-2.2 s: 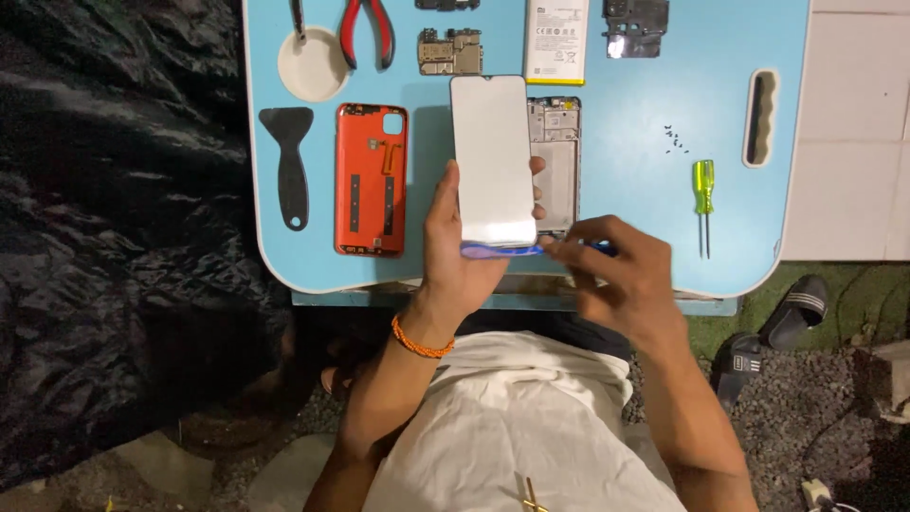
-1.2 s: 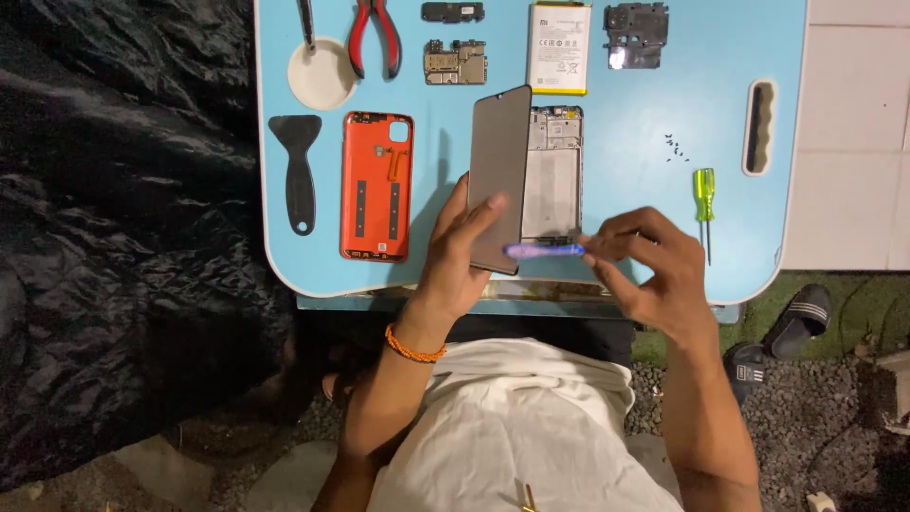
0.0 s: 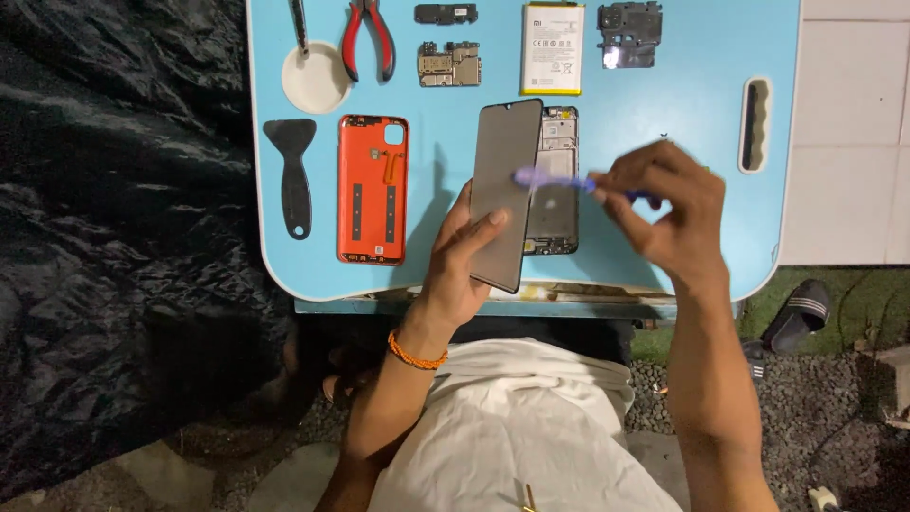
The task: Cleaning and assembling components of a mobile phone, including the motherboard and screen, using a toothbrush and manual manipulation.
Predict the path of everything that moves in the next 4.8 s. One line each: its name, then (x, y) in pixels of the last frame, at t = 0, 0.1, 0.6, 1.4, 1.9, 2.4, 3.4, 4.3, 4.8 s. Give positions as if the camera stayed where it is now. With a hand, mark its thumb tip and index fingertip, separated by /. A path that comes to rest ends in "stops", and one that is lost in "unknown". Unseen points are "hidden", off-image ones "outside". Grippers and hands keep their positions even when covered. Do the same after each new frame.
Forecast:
phone screen panel: (505, 195) (507, 199) (500, 184) (501, 183) (495, 195) (505, 198) (492, 189) (500, 185) (486, 178)
blue toothbrush: (597, 186) (608, 154) (595, 266) (596, 268) (636, 182) (617, 135) (611, 220) (598, 214) (597, 278)
left hand: (499, 216)/(496, 169) (503, 220)/(500, 170) (491, 212)/(488, 163) (506, 243)/(488, 179) (489, 224)/(483, 177) (498, 225)/(503, 177) (491, 218)/(490, 167) (494, 212)/(481, 160) (482, 211)/(475, 167)
right hand: (592, 185)/(598, 186) (598, 153)/(605, 149) (601, 266)/(601, 264) (609, 271)/(603, 267) (629, 186)/(646, 191) (609, 141)/(625, 139) (619, 233)/(634, 235) (596, 214)/(602, 213) (607, 287)/(602, 274)

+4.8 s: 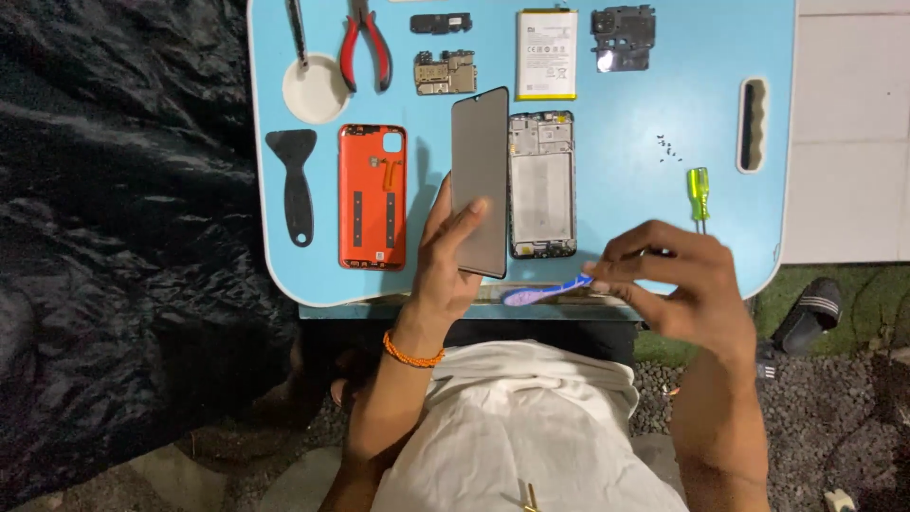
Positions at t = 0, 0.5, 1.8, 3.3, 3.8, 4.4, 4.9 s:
phone screen panel: (479, 182) (486, 196) (495, 193) (479, 188) (478, 192) (496, 216) (495, 212)
blue toothbrush: (590, 279) (612, 133) (597, 248) (587, 223) (522, 282) (561, 167) (545, 209)
left hand: (475, 214)/(469, 172) (494, 248)/(496, 214) (500, 248)/(498, 205) (439, 197)/(489, 165) (447, 201)/(495, 208) (466, 220)/(499, 226) (466, 237)/(509, 222)
right hand: (601, 287)/(595, 274) (603, 136)/(615, 132) (612, 261)/(604, 246) (591, 225)/(581, 211) (544, 282)/(519, 276) (569, 174)/(557, 160) (557, 213)/(542, 203)

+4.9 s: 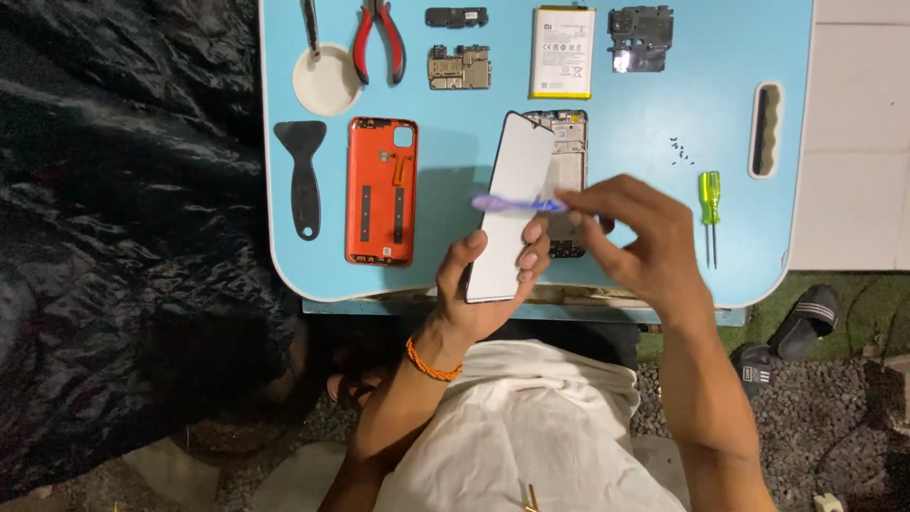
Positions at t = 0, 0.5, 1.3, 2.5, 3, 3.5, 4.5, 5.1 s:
phone screen panel: (509, 208) (504, 204) (505, 216) (486, 210) (478, 208) (476, 210) (500, 212) (512, 219)
blue toothbrush: (560, 206) (588, 189) (613, 138) (643, 186) (615, 182) (615, 172) (620, 189) (604, 197)
left hand: (479, 232)/(523, 217) (472, 236)/(517, 218) (459, 237)/(528, 195) (438, 231)/(511, 181) (433, 230)/(504, 178) (430, 228)/(497, 182) (454, 208)/(517, 170) (461, 208)/(522, 187)
right hand: (572, 210)/(557, 199) (601, 190)/(585, 182) (622, 146)/(611, 130) (652, 191)/(641, 179) (626, 188)/(613, 174) (627, 181)/(615, 166) (633, 194)/(620, 177) (617, 209)/(605, 205)

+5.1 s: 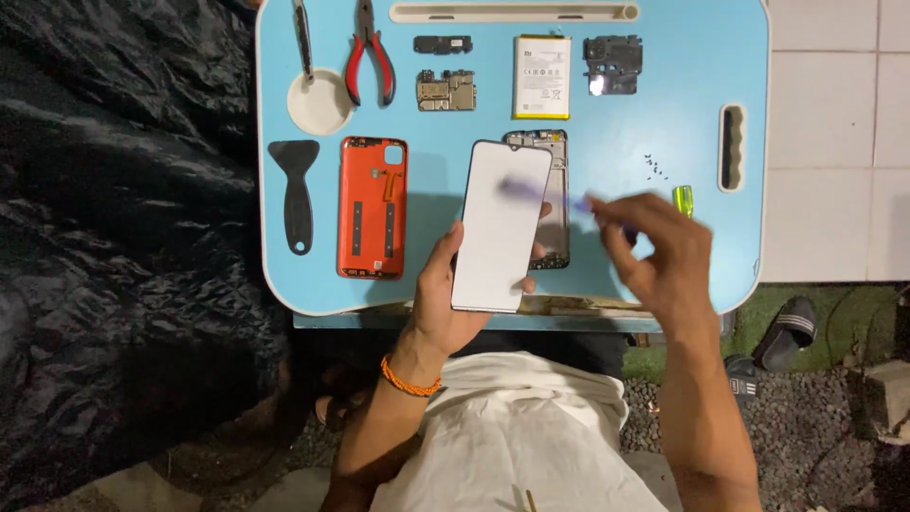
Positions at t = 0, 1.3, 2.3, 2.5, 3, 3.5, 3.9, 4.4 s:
phone screen panel: (500, 226) (511, 243) (490, 223) (487, 216) (488, 217) (481, 211) (492, 218) (485, 218)
blue toothbrush: (586, 205) (592, 172) (578, 256) (560, 267) (555, 249) (555, 264) (604, 189) (710, 103)
left hand: (452, 216)/(509, 196) (468, 229)/(523, 211) (445, 216)/(494, 191) (442, 212)/(494, 185) (442, 215)/(492, 188) (436, 209)/(488, 182) (449, 213)/(497, 194) (452, 221)/(501, 186)
right hand: (598, 216)/(587, 212) (616, 181)/(595, 178) (607, 260)/(592, 271) (586, 276)/(570, 279) (577, 255)/(559, 256) (577, 266)/(559, 276) (623, 200)/(605, 202) (718, 113)/(716, 105)

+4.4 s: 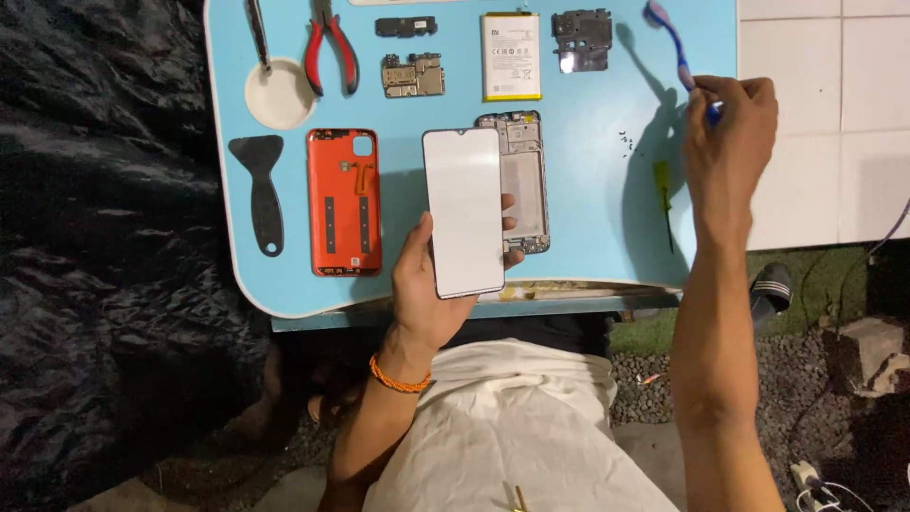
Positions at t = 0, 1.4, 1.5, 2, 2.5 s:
phone screen panel: (465, 212) (489, 217) (491, 219) (489, 221) (484, 222)
left hand: (430, 217)/(480, 177) (466, 234)/(493, 182) (467, 237)/(494, 185) (455, 234)/(483, 191) (458, 223)/(496, 196)
right hand: (698, 91)/(696, 82) (543, 169)/(540, 147) (537, 168)/(535, 137) (542, 175)/(549, 156) (552, 197)/(540, 153)

